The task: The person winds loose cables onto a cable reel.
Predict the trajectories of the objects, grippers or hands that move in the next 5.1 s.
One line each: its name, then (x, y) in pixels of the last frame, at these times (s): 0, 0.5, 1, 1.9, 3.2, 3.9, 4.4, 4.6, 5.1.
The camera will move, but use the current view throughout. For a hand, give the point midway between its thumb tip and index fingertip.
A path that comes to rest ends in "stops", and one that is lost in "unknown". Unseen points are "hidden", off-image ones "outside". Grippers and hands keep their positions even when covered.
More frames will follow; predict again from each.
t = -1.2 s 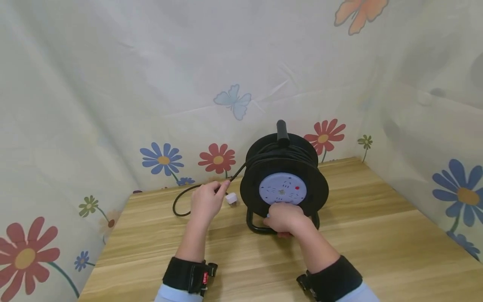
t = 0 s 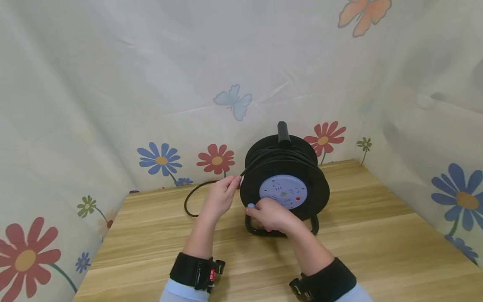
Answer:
black cable with white plug: (211, 181) (213, 176) (181, 185) (195, 188) (219, 189) (226, 186) (238, 178) (241, 177) (237, 178)
left hand: (243, 182) (212, 187) (164, 199) (178, 201) (217, 198) (229, 193) (240, 187) (243, 186) (238, 188)
right hand: (257, 216) (255, 213) (255, 212) (249, 200) (280, 177) (295, 176) (309, 178) (314, 180) (316, 180)

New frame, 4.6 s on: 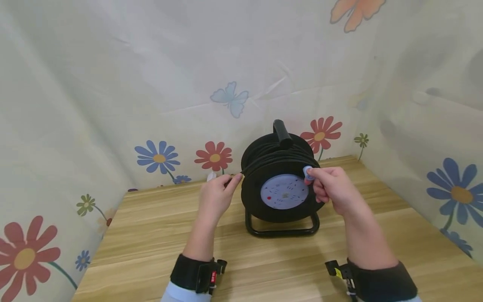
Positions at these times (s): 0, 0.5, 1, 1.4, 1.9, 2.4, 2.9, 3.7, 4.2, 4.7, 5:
black cable with white plug: (237, 175) (233, 176) (208, 179) (193, 181) (184, 182) (192, 181) (212, 175) (235, 174) (242, 172) stops
left hand: (239, 184) (235, 186) (197, 194) (168, 199) (150, 204) (166, 200) (197, 191) (229, 190) (242, 185) (247, 180) (247, 183)

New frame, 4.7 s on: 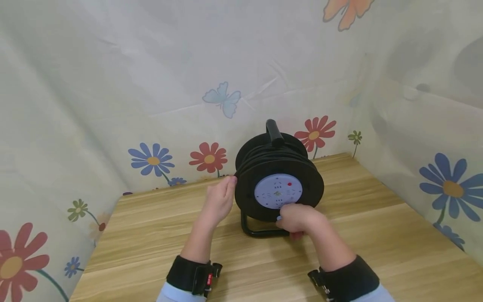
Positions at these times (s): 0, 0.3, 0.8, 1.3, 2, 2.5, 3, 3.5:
black cable with white plug: (238, 173) (238, 173) (237, 174) (236, 175) (237, 173) (245, 164) (257, 156) (268, 152)
right hand: (285, 225) (280, 227) (272, 227) (266, 225) (259, 222) (252, 218) (249, 212) (247, 205)

